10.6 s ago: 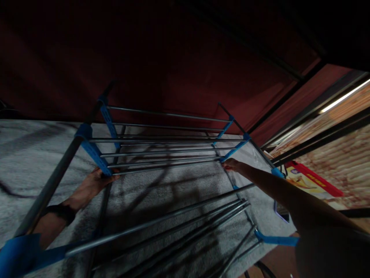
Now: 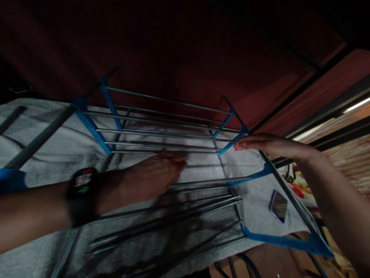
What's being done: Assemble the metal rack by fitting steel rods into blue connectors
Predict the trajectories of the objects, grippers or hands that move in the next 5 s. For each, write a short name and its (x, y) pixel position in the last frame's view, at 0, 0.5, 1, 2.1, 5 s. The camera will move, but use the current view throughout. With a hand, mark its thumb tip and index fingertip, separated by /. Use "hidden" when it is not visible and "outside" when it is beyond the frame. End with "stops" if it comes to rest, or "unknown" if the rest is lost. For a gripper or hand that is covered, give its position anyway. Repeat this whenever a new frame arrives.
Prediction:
metal rack frame with blue connectors: (171, 154) (171, 154) (177, 150) (177, 149) (173, 175)
left hand: (168, 172)/(183, 167) (191, 153)/(195, 149) (205, 149)/(203, 151) (206, 148)/(204, 151) (159, 156)/(161, 158)
right hand: (239, 148)/(234, 150) (237, 152)/(232, 146) (222, 150)/(221, 149) (222, 150)/(221, 148) (245, 151)/(244, 143)

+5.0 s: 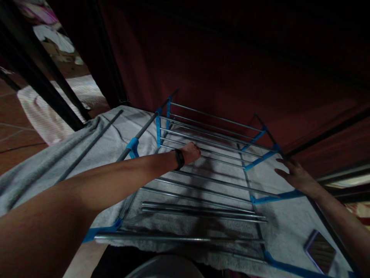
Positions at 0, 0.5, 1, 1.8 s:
left hand: (195, 154)/(196, 157) (187, 154)/(190, 154) (144, 123)/(145, 120) (144, 179)/(141, 177)
right hand: (276, 168)/(275, 160) (232, 166)/(228, 160) (214, 187)/(208, 178) (206, 202)/(200, 192)

